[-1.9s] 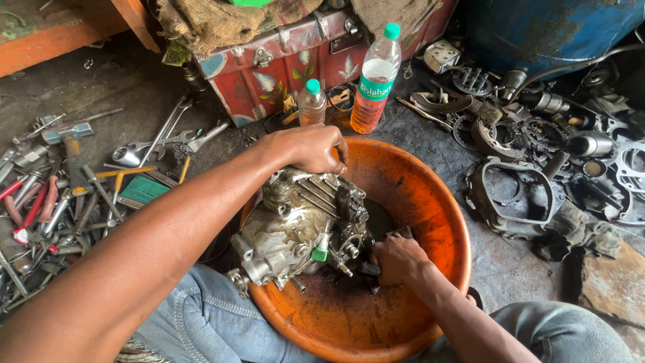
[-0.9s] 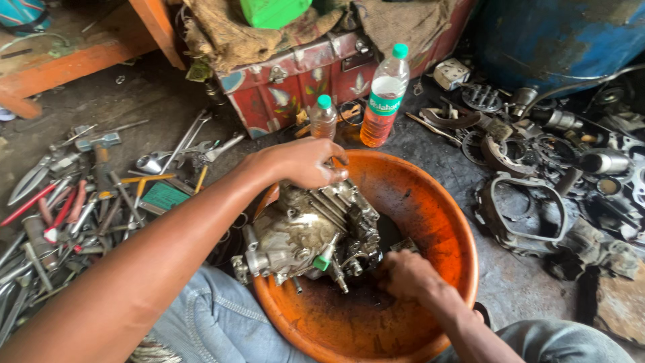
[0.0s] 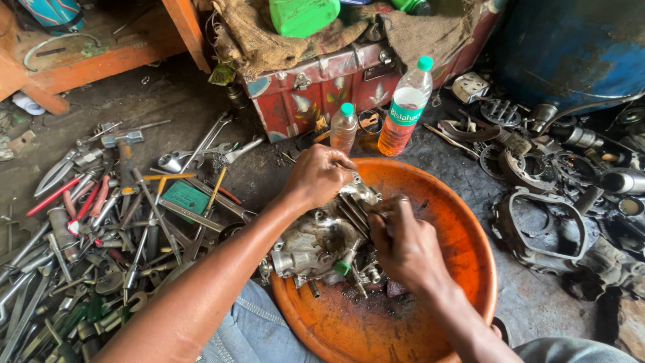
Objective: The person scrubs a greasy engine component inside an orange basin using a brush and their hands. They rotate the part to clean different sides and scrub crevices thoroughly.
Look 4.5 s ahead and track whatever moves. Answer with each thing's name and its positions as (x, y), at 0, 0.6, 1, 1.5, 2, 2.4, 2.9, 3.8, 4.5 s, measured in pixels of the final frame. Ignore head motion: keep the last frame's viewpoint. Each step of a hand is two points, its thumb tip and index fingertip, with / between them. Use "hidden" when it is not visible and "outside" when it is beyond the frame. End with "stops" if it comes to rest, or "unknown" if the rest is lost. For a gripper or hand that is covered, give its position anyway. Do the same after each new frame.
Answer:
greasy metal engine casing: (328, 234) (328, 233) (329, 233) (335, 236) (335, 238) (335, 241) (340, 244) (358, 245) (360, 242)
flat metal scraper blade: (373, 210) (372, 221) (363, 208) (370, 225) (368, 220) (370, 219) (379, 213) (383, 198) (388, 202)
left hand: (343, 179)/(349, 173) (350, 177)/(353, 170) (354, 172)/(356, 170) (354, 173)/(356, 176) (356, 167)/(344, 187) (365, 163)/(351, 186) (376, 157)/(356, 194) (372, 156)/(348, 197) (378, 149)/(356, 194)
right hand: (375, 218)/(381, 209) (373, 223)/(373, 213) (370, 218)/(371, 210) (376, 231)/(375, 220) (373, 229)/(371, 222) (374, 224)/(374, 218) (385, 219)/(383, 211) (392, 210)/(397, 202) (397, 210)/(406, 209)

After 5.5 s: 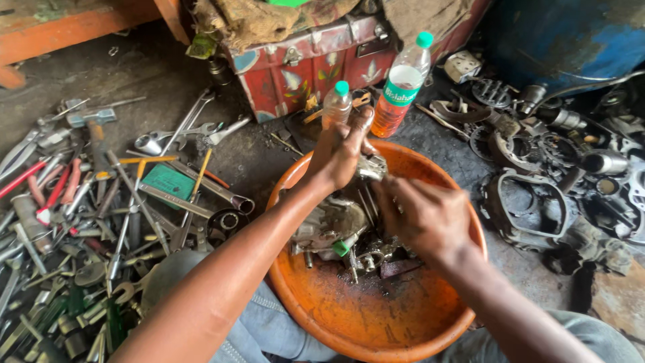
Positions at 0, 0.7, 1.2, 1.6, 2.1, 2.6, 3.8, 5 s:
greasy metal engine casing: (348, 217) (357, 217) (372, 223) (374, 225) (373, 225) (372, 225) (375, 221) (372, 220)
flat metal scraper blade: (375, 182) (414, 202) (431, 198) (422, 220) (425, 202) (427, 191) (416, 232) (415, 231)
left hand: (366, 114)/(362, 158) (388, 137)/(361, 164) (401, 153)/(387, 164) (404, 154)/(385, 163) (397, 153)/(383, 165) (394, 150)/(379, 160) (401, 145)/(385, 156) (400, 150)/(387, 156)
right hand: (383, 193)/(391, 198) (417, 210)/(419, 200) (433, 211)/(432, 207) (426, 221)/(428, 228) (430, 215)/(427, 215) (431, 213)/(432, 216) (424, 233)/(411, 223) (414, 231)/(413, 226)

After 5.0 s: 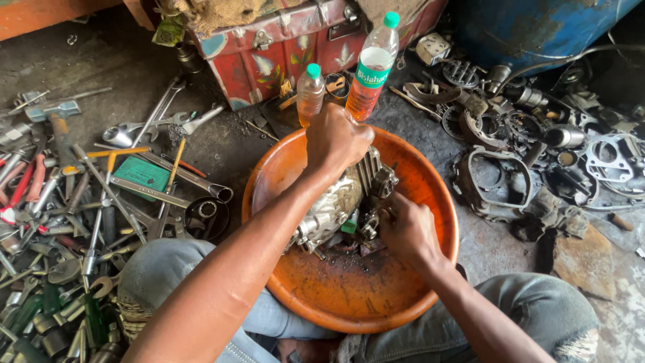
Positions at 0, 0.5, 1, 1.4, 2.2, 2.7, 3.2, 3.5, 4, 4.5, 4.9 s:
greasy metal engine casing: (341, 199) (341, 199) (345, 203) (345, 203) (340, 206) (336, 202) (334, 202) (328, 198) stops
flat metal scraper blade: (382, 207) (379, 214) (375, 220) (373, 225) (366, 222) (380, 228) (363, 227) (357, 222) (353, 220) (366, 224) (365, 220)
left hand: (364, 128)/(352, 134) (361, 126)/(350, 135) (367, 130)/(354, 136) (368, 131)/(356, 135) (362, 132)/(350, 138) (348, 131)/(339, 139) (344, 131)/(337, 139) (333, 129)/(325, 138) (330, 129)/(323, 136) (326, 130)/(317, 136) (327, 134)/(322, 142)
right hand: (381, 207)/(380, 202) (385, 231)/(378, 215) (381, 231)/(377, 226) (379, 236)/(371, 227) (375, 228)/(368, 226) (380, 234)/(380, 224) (370, 225)/(375, 235) (365, 226)/(364, 232) (362, 223)/(358, 228) (363, 225)/(363, 216) (360, 226)/(356, 224)

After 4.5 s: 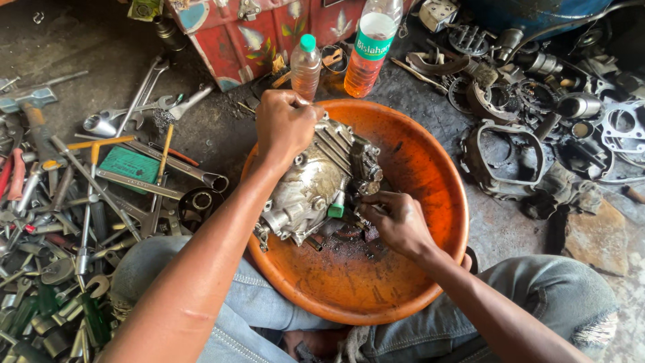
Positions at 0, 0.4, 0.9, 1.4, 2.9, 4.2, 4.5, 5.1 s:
greasy metal engine casing: (319, 182) (320, 182) (322, 183) (320, 186) (326, 182) (331, 183) (328, 180) (335, 177)
small scrubbing brush: hidden hidden (392, 206) (392, 206) (391, 178) (400, 139) (398, 133) (408, 155)
flat metal scraper blade: (364, 209) (375, 205) (422, 211) (407, 189) (411, 220) stops
left hand: (318, 109)/(308, 115) (319, 112)/(314, 122) (321, 112)/(316, 120) (313, 116)/(302, 123) (337, 111)/(326, 117) (347, 115)/(335, 118) stops
right hand: (362, 208)/(362, 199) (359, 210)/(354, 207) (408, 207)/(403, 196) (383, 188)/(396, 185) (393, 189)/(391, 184) (382, 143)/(399, 114) (393, 138)/(391, 128) (401, 161)/(397, 155)

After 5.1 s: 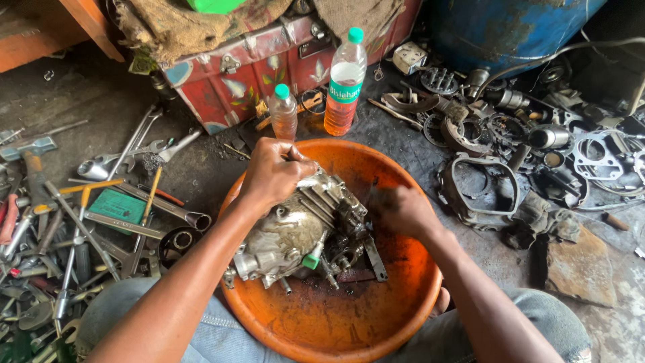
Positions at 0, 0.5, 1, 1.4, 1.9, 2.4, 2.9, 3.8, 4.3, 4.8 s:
greasy metal engine casing: (302, 227) (299, 235) (281, 239) (277, 234) (281, 237) (285, 237) (287, 235) (280, 236) stops
small scrubbing brush: (379, 200) (369, 227) (354, 224) (353, 236) (354, 273) stops
dark maroon sandpaper piece: (356, 274) (356, 274) (352, 258) (350, 247) (324, 201) (333, 210) (329, 185) (328, 178) (327, 175) (321, 179)
left hand: (311, 167)/(302, 172) (311, 168)/(299, 177) (297, 165)/(290, 170) (290, 157)/(287, 161) (297, 153)/(288, 160) (303, 156)/(288, 163) (299, 151)/(285, 158) (299, 151)/(284, 150) (294, 149)/(285, 156) (294, 150)/(284, 159)
right hand: (376, 205)/(373, 198) (372, 252)/(376, 237) (358, 238)/(359, 228) (358, 244)/(361, 246) (334, 208)/(330, 193) (336, 191)/(341, 183) (333, 184)/(335, 190) (334, 173)/(337, 173) (333, 174)/(335, 178) (330, 183)/(332, 178)

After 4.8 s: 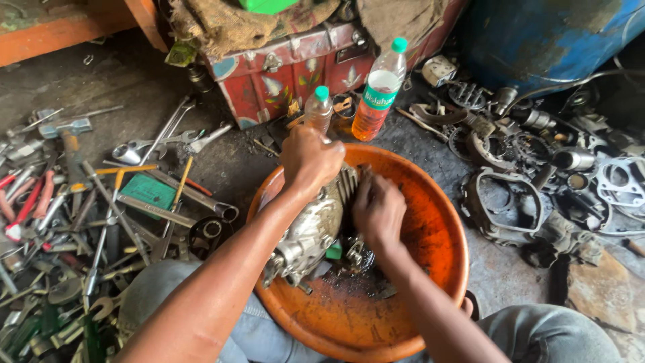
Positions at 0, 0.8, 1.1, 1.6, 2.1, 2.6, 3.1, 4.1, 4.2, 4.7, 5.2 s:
dark maroon sandpaper piece: (364, 175) (371, 174) (371, 177) (389, 194) (388, 197) (372, 184) (371, 173) (362, 194) (363, 193) (368, 188) (367, 194)
left hand: (337, 147)/(325, 155) (336, 149)/(324, 147) (338, 150)/(334, 154) (327, 157)/(316, 163) (332, 151)/(321, 157) (342, 150)/(335, 151) (341, 143)/(326, 135) (333, 137)/(323, 139) (335, 137)/(319, 133) (336, 134)/(322, 133) (338, 137)/(326, 142)
right hand: (365, 182)/(367, 177) (369, 173)/(369, 176) (368, 179)/(380, 183) (381, 200)/(386, 198) (380, 210)/(386, 206) (371, 194)/(377, 188) (370, 183)/(372, 190) (354, 214)/(365, 172) (356, 214)/(364, 179) (363, 212)/(362, 192) (361, 213)/(362, 189)

